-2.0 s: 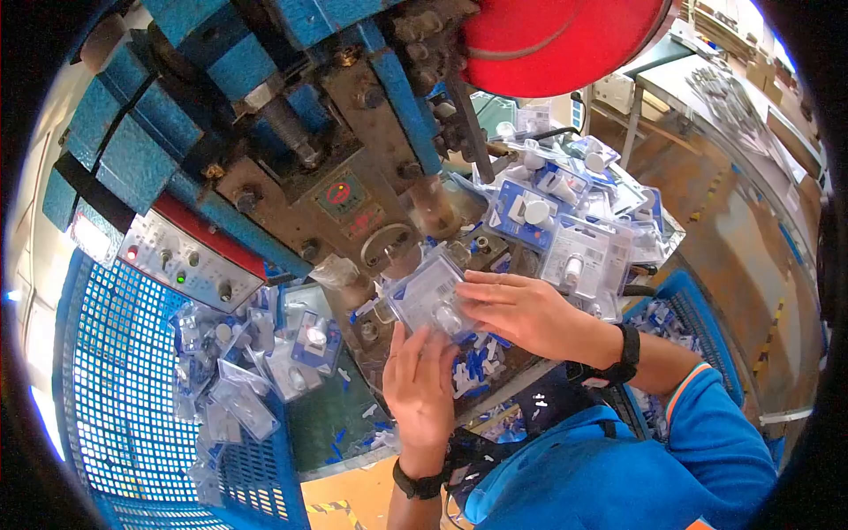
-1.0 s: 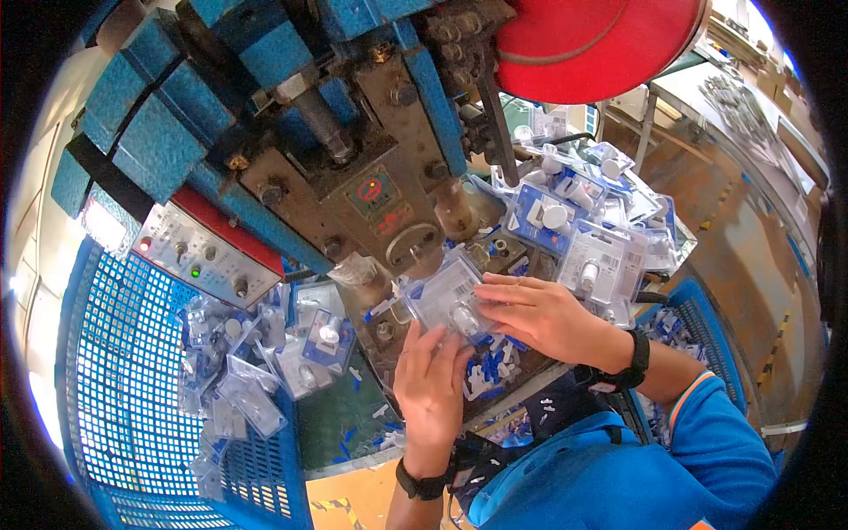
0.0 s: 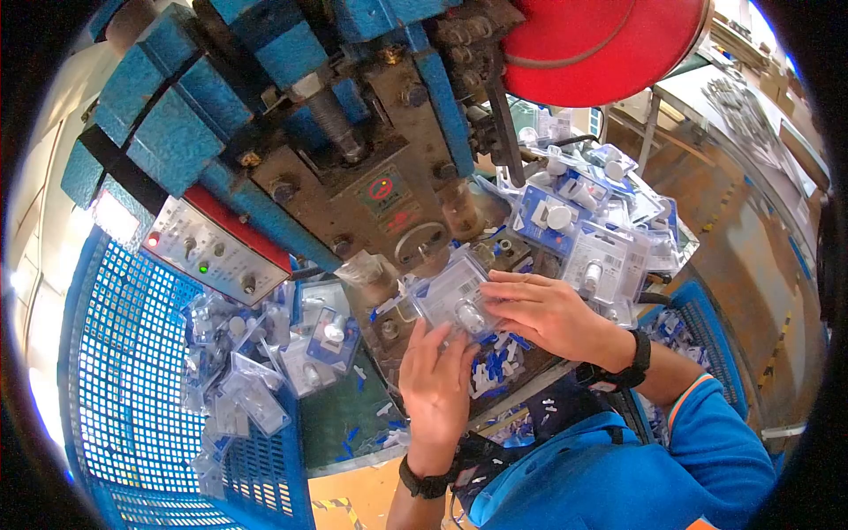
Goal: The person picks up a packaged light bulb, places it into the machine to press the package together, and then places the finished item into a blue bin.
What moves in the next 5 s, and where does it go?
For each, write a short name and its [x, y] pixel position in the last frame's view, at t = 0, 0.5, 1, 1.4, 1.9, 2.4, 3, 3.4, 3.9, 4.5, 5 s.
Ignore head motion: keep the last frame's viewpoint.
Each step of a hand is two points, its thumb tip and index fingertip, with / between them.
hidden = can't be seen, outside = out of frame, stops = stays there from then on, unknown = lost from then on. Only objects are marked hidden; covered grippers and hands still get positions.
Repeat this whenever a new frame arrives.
blister-packed light bulb with blue card: [454, 298] [456, 298] [448, 294] [461, 317] [495, 416] [477, 435] [469, 421] [450, 444] [455, 467] [449, 458] [448, 455]
left hand: [467, 351]/[461, 338] [468, 352]/[463, 340] [461, 352]/[458, 340] [464, 382]/[460, 387] [470, 449]/[451, 401] [465, 436]/[477, 419] [451, 444]/[462, 419] [457, 488]/[452, 439] [466, 511]/[450, 464] [443, 506]/[440, 460] [452, 503]/[438, 463]
right hand: [502, 329]/[488, 307] [504, 330]/[490, 308] [510, 333]/[490, 312] [514, 387]/[491, 375] [529, 399]/[508, 369] [495, 436]/[493, 426] [488, 449]/[487, 439] [462, 476]/[459, 462] [475, 501]/[478, 495] [472, 499]/[468, 487] [458, 490]/[461, 476]

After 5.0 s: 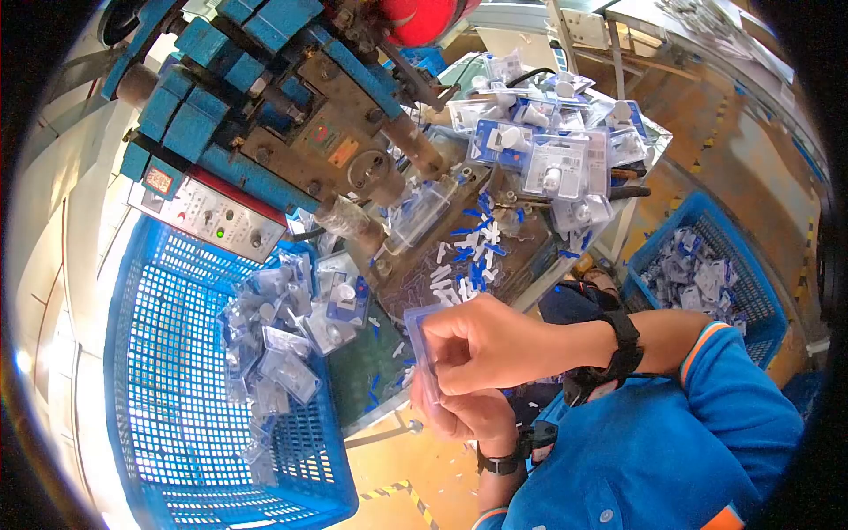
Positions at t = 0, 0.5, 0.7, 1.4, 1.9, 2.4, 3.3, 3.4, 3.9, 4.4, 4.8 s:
blister-packed light bulb with blue card: [423, 347] [402, 346] [438, 334] hidden hidden hidden hidden hidden hidden hidden hidden
blister-packed light bulb with blue card: [343, 295] [343, 295] [343, 295] [344, 296] [350, 294] [350, 298] [454, 282] [448, 259] [425, 224] stops
left hand: [436, 400]/[422, 363] [373, 382]/[371, 358] [390, 368]/[408, 326] [360, 340]/[341, 294] [361, 316]/[330, 289] [368, 321]/[339, 280] [441, 303]/[433, 304] [429, 288]/[421, 270] [448, 280]/[439, 258] [444, 274]/[434, 252] [439, 273]/[431, 250]
right hand: [434, 380]/[438, 368] [536, 412]/[548, 385] [498, 328]/[493, 299] [608, 268]/[586, 232] [556, 292]/[539, 275] [571, 313]/[553, 295] [504, 299]/[481, 279] [507, 277]/[482, 263] [475, 249]/[460, 235] [469, 244]/[460, 230] [466, 241]/[457, 229]

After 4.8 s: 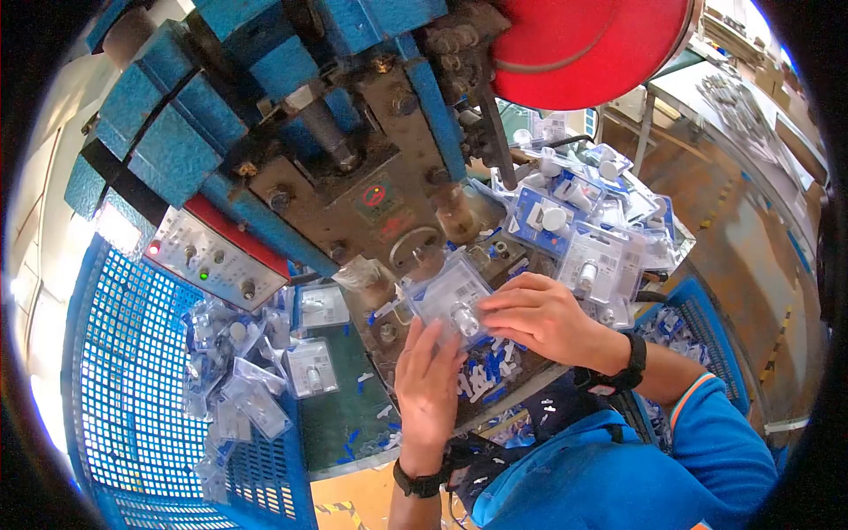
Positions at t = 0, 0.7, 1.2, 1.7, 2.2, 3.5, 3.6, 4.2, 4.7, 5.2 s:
blister-packed light bulb with blue card: [449, 299] [451, 299] [452, 300] [449, 299] [450, 298] [443, 292] [440, 293] [471, 388] [473, 391] hidden
right hand: [495, 335]/[490, 322] [494, 334]/[489, 321] [495, 335]/[489, 321] [495, 335]/[489, 322] [496, 334]/[491, 321] [497, 320]/[475, 302] [496, 322]/[475, 303] [504, 407]/[490, 395] [529, 388]/[513, 352] [692, 334]/[687, 307]

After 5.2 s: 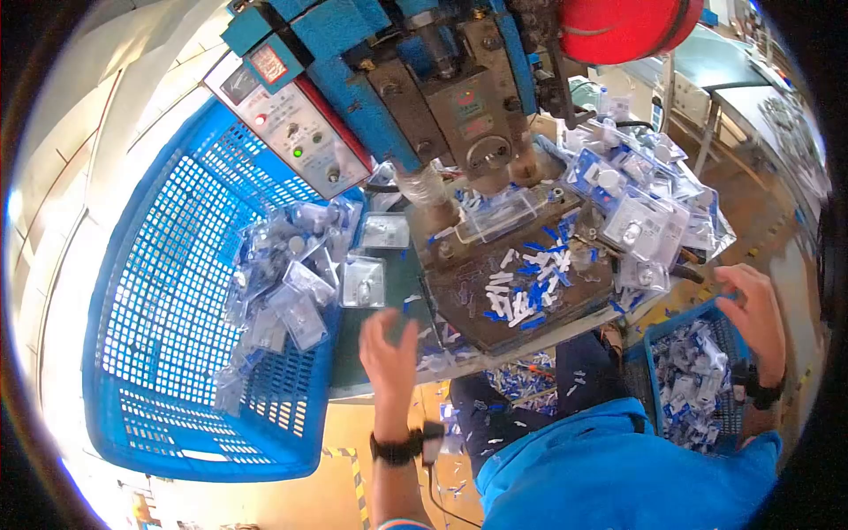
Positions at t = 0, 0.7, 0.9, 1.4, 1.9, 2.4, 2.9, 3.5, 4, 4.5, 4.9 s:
blister-packed light bulb with blue card: [363, 282] [461, 256] [511, 227] [514, 227] [508, 225] [506, 223] [507, 223] [506, 220] [504, 221] [512, 276] [525, 329]
left hand: [410, 328]/[392, 311] [458, 297]/[458, 274] [521, 281]/[524, 262] [514, 280]/[512, 253] [509, 280]/[511, 260] [507, 278]/[509, 258] [506, 279]/[508, 256] [504, 275]/[507, 254] [502, 275]/[504, 261] [501, 327]/[496, 321] [505, 369]/[507, 344]
right hand: [721, 308]/[718, 279] [559, 293]/[550, 250] [560, 281]/[549, 252] [560, 264]/[544, 243] [555, 259]/[537, 241] [553, 258]/[535, 238] [551, 259]/[535, 239] [551, 257]/[535, 240] [549, 264]/[533, 244] [560, 294]/[549, 257] [559, 323]/[538, 273]

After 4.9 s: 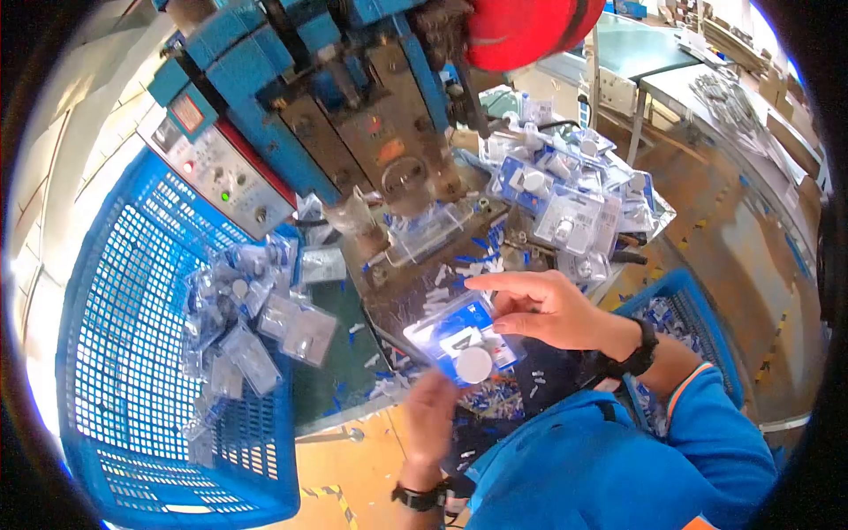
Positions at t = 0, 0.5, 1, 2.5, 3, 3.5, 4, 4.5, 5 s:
blister-packed light bulb with blue card: [464, 341] [441, 330] [437, 323] [551, 338] [528, 341] [573, 157] [556, 164] stops
blister-packed light bulb with blue card: [307, 334] [307, 334] [307, 334] [307, 334] [307, 334] [307, 334] [307, 334] [322, 321] [440, 247]
left hand: [456, 382]/[454, 358] [426, 368]/[435, 346] [420, 368]/[431, 341] [512, 345]/[492, 315] [494, 337]/[484, 315] [372, 360]/[344, 334] [339, 354]/[301, 320] [323, 365]/[315, 349] [446, 306]/[440, 286]
right hand: [498, 328]/[467, 283] [451, 362]/[452, 335] [444, 341]/[444, 337] [570, 339]/[553, 306] [549, 348]/[531, 314] [585, 183]/[570, 157] [574, 241]/[565, 231] [529, 347]/[509, 327] [497, 295]/[484, 278]

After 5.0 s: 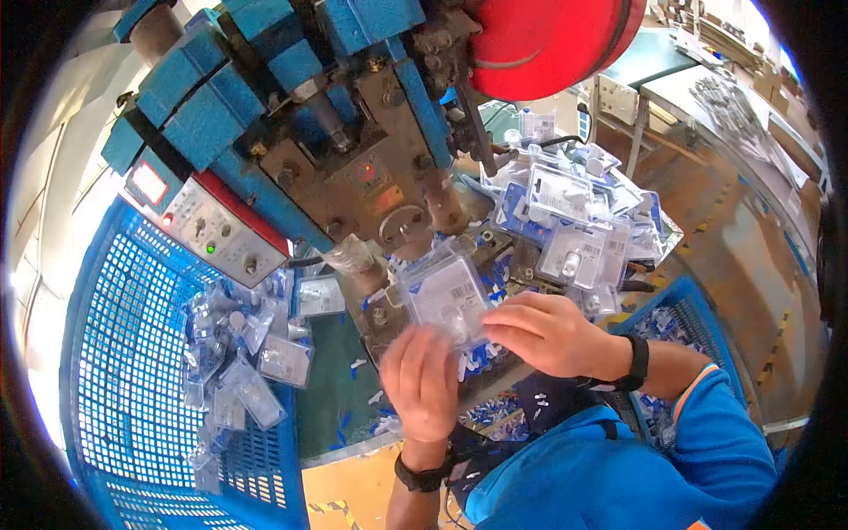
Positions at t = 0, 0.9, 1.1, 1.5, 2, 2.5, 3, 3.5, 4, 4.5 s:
blister-packed light bulb with blue card: [444, 299] [444, 289] [444, 286] [441, 281] stops
left hand: [450, 353]/[444, 338] [449, 342]/[448, 329] [450, 341]/[449, 326] [447, 336]/[446, 319] [447, 338]/[444, 320] [447, 335]/[444, 319] [448, 336]/[446, 322] [448, 336]/[445, 322] [445, 334]/[443, 322] [452, 331]/[450, 325]
right hand: [504, 345]/[491, 330] [501, 317]/[488, 303] [499, 315]/[488, 302] [495, 312]/[483, 296] [490, 315]/[480, 297] [488, 311]/[480, 291] [489, 311]/[480, 294] stops

